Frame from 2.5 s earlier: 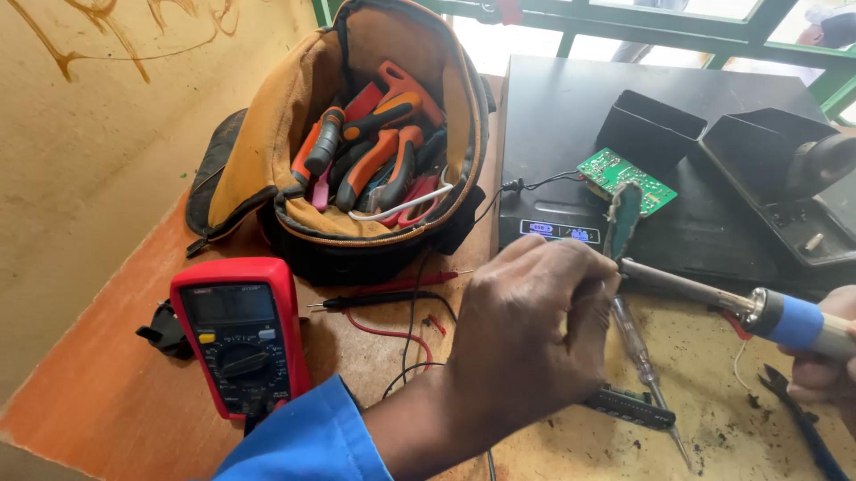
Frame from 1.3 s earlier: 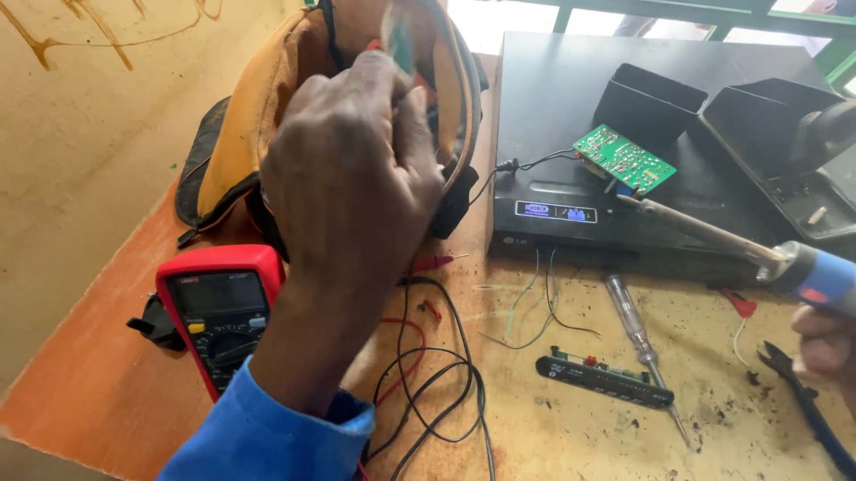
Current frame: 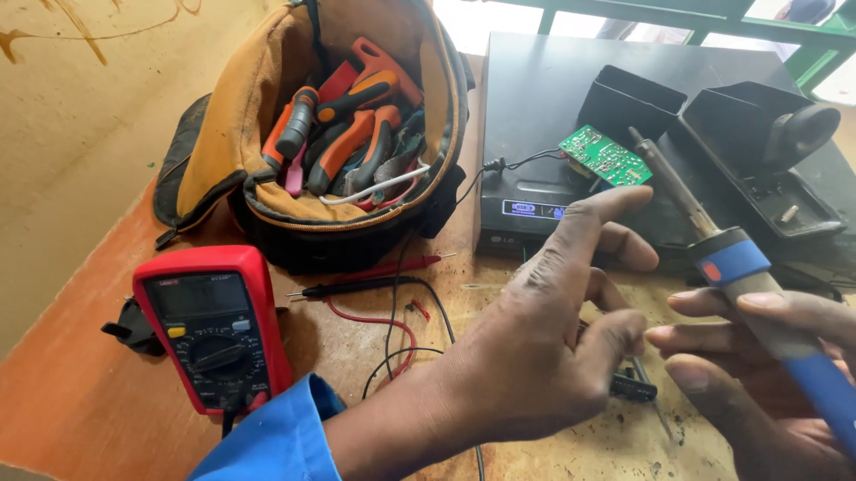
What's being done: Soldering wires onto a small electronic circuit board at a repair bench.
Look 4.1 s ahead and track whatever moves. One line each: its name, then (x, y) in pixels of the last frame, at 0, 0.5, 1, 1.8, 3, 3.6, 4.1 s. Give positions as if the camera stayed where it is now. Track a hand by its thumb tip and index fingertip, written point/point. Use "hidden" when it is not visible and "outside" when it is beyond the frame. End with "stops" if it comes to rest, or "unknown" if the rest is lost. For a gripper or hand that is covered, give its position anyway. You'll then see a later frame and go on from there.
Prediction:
blue-handled soldering iron: (730, 259) (740, 251) (743, 251) (688, 254) (602, 244) (749, 227) (677, 251)
piece of silver solder wire: hidden hidden hidden hidden (490, 170) (590, 226) (565, 280)
thin black wire: hidden hidden (544, 272) (543, 323) stops
thin green wire: hidden (519, 281) (520, 284) (509, 346) (495, 346) hidden hidden
left hand: (628, 320)/(648, 195) (668, 392)/(730, 216) (688, 429)/(788, 276) (544, 177)/(532, 182) (520, 161)/(513, 180) (573, 223)/(552, 258) (557, 271)/(535, 291)
right hand: (682, 369)/(749, 303) (689, 394)/(764, 296) (665, 417)/(756, 282) (585, 355)/(676, 323) (520, 316)/(570, 301) (624, 308)/(722, 279) (558, 355)/(647, 302)

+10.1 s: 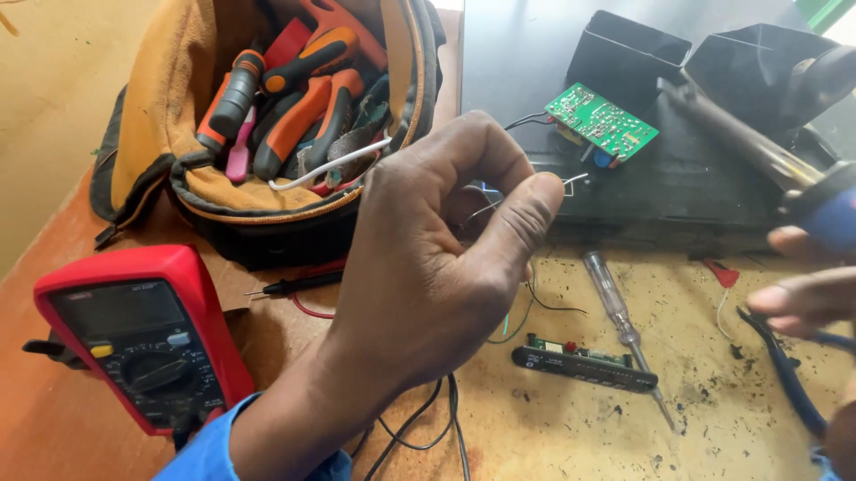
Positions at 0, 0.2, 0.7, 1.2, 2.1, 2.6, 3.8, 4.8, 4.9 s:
blue-handled soldering iron: hidden (790, 204) (757, 199) (748, 200) (748, 220) (768, 217) (720, 235) (714, 228) (766, 217)
piece of silver solder wire: (524, 196) (538, 243) hidden hidden hidden hidden hidden hidden hidden
thin black wire: (539, 299) (539, 299) (539, 299) (578, 307) (552, 245) (584, 308) (581, 329) (618, 327) (623, 327)
thin green wire: (514, 333) (514, 333) (514, 333) (559, 320) (602, 324) (634, 326) (617, 345) hidden hidden
left hand: (558, 187)/(519, 227) (576, 237)/(536, 258) (476, 269)/(550, 246) (508, 268)/(586, 235) (605, 340)/(675, 266) (614, 342)/(663, 197) (608, 359)/(659, 232) (596, 311)/(668, 170) (583, 310)/(669, 166)

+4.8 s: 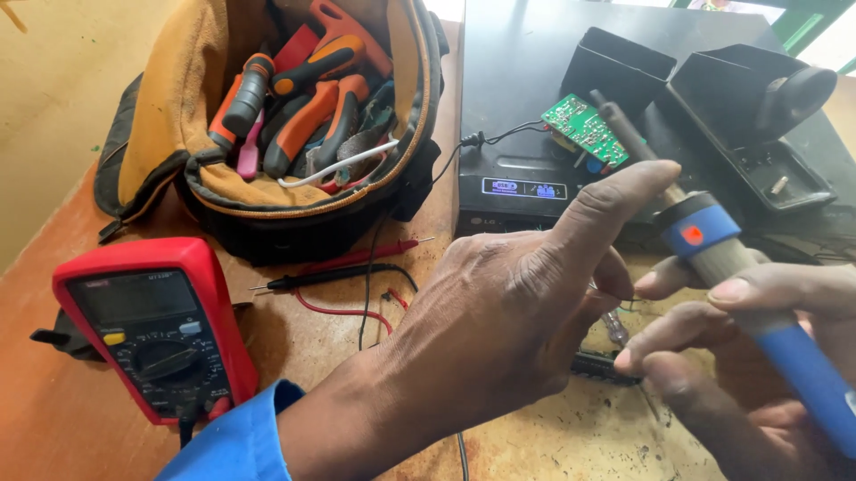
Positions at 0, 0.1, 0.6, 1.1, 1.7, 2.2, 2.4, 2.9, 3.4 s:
blue-handled soldering iron: (700, 227) (746, 217) (729, 209) (798, 195) (781, 205) (787, 211) (813, 200) (837, 201) (835, 211)
thin black wire: (619, 302) (623, 301) (641, 304) (640, 305) (636, 313) (630, 313) (638, 302) (645, 287) (638, 292)
left hand: (592, 302)/(659, 171) (581, 301)/(660, 167) (598, 300)/(693, 179) (612, 297)/(683, 172) (611, 307)/(679, 176) (606, 308)/(692, 234) (592, 333)/(591, 330) (626, 269)/(594, 295) (638, 306)/(607, 331)
right hand: (664, 356)/(735, 283) (686, 334)/(755, 285) (667, 330)/(736, 276) (671, 323)/(763, 261) (645, 338)/(762, 274) (649, 331)/(761, 289) (658, 325)/(784, 273) (665, 314)/(793, 272) (656, 317)/(782, 284)

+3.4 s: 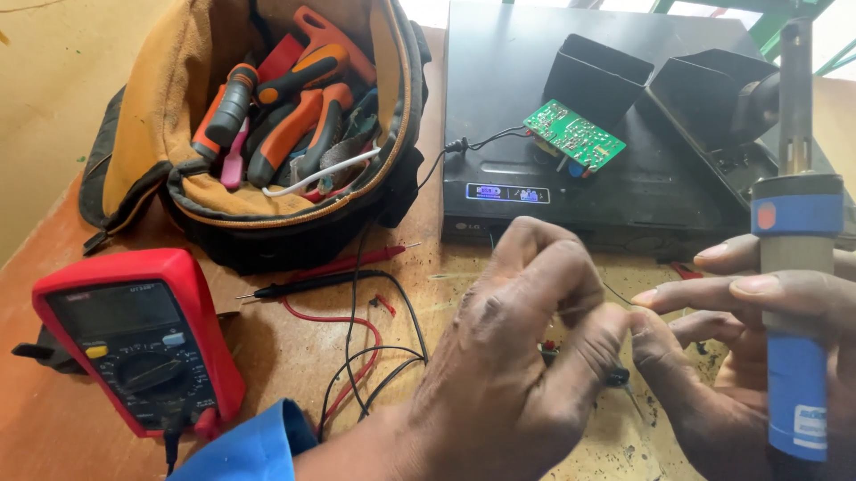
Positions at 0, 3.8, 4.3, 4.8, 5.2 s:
blue-handled soldering iron: (797, 211) hidden hidden (801, 214) (587, 267)
piece of silver solder wire: hidden (571, 253) (571, 253) (498, 263) (470, 225)
thin black wire: (615, 293) (632, 312) (631, 309) (520, 295) (520, 295)
left hand: (607, 308)/(578, 333) (637, 339)/(636, 332) (632, 339)/(609, 348) (525, 277)/(489, 292) (524, 205)/(478, 237)

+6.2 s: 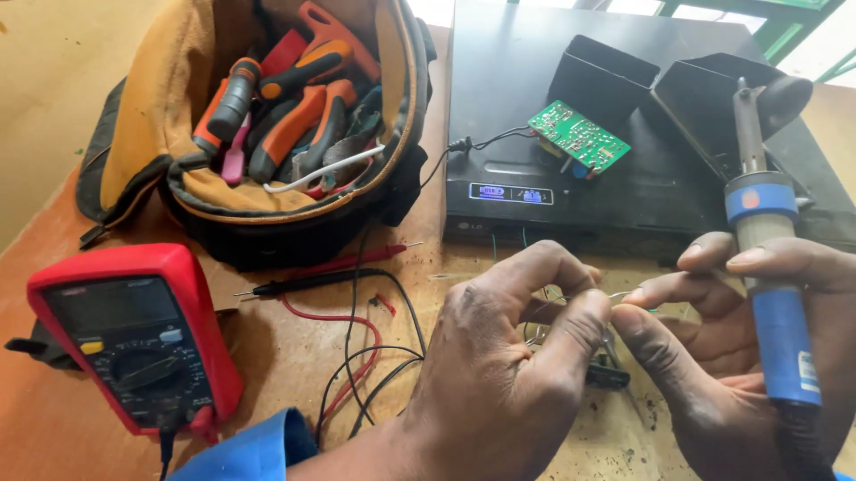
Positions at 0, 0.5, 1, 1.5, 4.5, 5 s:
blue-handled soldering iron: (760, 199) (784, 203) (811, 198) (821, 206) hidden hidden
piece of silver solder wire: (611, 297) (595, 274) (609, 291) (638, 334) (603, 349) hidden
thin green wire: (557, 321) (614, 288) (621, 288) (526, 277) (566, 277) (628, 281)
left hand: (594, 294)/(596, 315) (580, 276)/(586, 297) (599, 297)/(595, 313) (649, 338)/(647, 332) (625, 344)/(630, 349) (618, 308)/(609, 326)
right hand: (624, 326)/(745, 267) (641, 314)/(760, 278) (651, 310)/(776, 268) (655, 322)/(778, 279) unknown

